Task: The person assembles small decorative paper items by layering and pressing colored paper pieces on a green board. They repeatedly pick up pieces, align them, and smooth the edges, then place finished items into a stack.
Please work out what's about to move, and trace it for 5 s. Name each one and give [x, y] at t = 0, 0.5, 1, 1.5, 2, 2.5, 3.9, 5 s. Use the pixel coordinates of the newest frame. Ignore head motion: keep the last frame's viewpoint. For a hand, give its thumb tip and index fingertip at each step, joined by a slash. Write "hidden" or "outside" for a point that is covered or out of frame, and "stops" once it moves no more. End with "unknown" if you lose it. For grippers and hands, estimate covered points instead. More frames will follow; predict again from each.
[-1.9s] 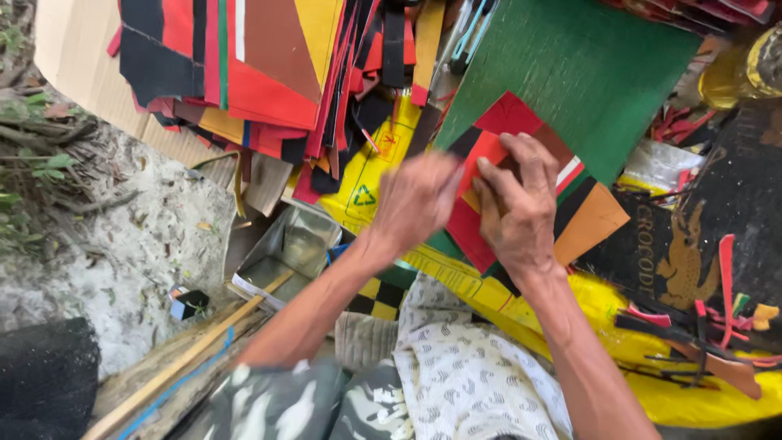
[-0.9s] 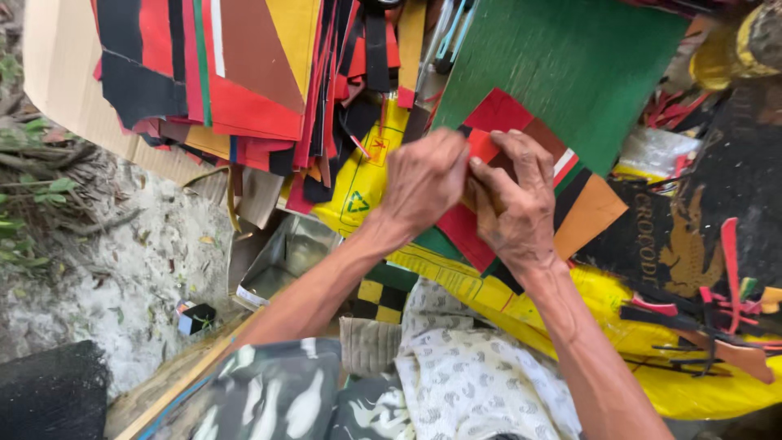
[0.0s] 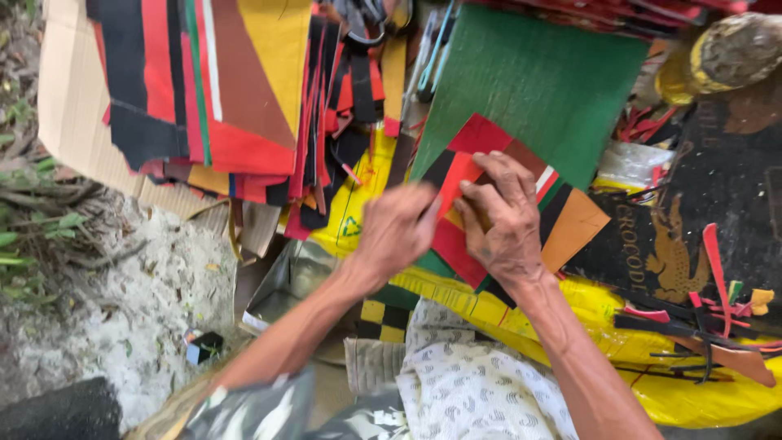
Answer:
multicolored patchwork panel: [503, 205] [504, 204] [503, 206] [499, 208] [488, 209] [493, 211] [437, 173] [432, 174]
small red rubbing piece: hidden hidden hidden [411, 237] [487, 134] [459, 200] hidden hidden
left hand: [446, 185]/[435, 190] [437, 170]/[426, 176] [427, 224]/[413, 229] [411, 234]/[397, 247] [478, 142]/[463, 151] [470, 180]/[456, 189] [499, 187]/[485, 197] [497, 190]/[494, 188]
right hand: [462, 202]/[469, 188] [461, 204]/[467, 188] [468, 203]/[473, 168] [506, 229]/[504, 195] [509, 204]/[514, 189] [496, 194]/[499, 187] [509, 212]/[512, 203] [502, 223]/[504, 210]

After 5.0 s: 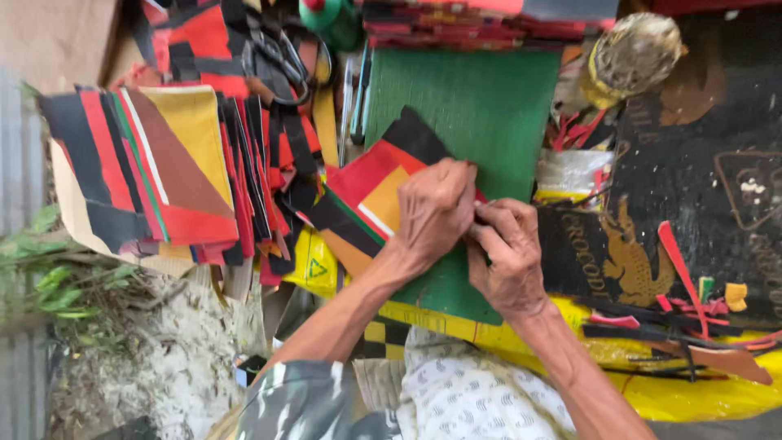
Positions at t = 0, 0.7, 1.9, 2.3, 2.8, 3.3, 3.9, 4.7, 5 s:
multicolored patchwork panel: [393, 199] [394, 198] [399, 196] [402, 192] [407, 191] [408, 193] [423, 204] stops
small red rubbing piece: hidden [471, 164] hidden hidden hidden [374, 229] hidden hidden hidden
left hand: [460, 204]/[456, 203] [462, 197]/[451, 204] [455, 212]/[445, 216] [461, 204]/[448, 212] [441, 233]/[434, 239] [374, 223]/[372, 227] [449, 234]/[442, 242] [446, 207]/[443, 200] [418, 296]/[417, 301]
right hand: [472, 235]/[469, 223] [473, 233]/[469, 221] [474, 228]/[470, 218] [477, 225]/[474, 214] [485, 212]/[482, 192] [507, 232]/[501, 210] [479, 224]/[472, 215] [479, 227]/[471, 218] [476, 214]/[472, 190]

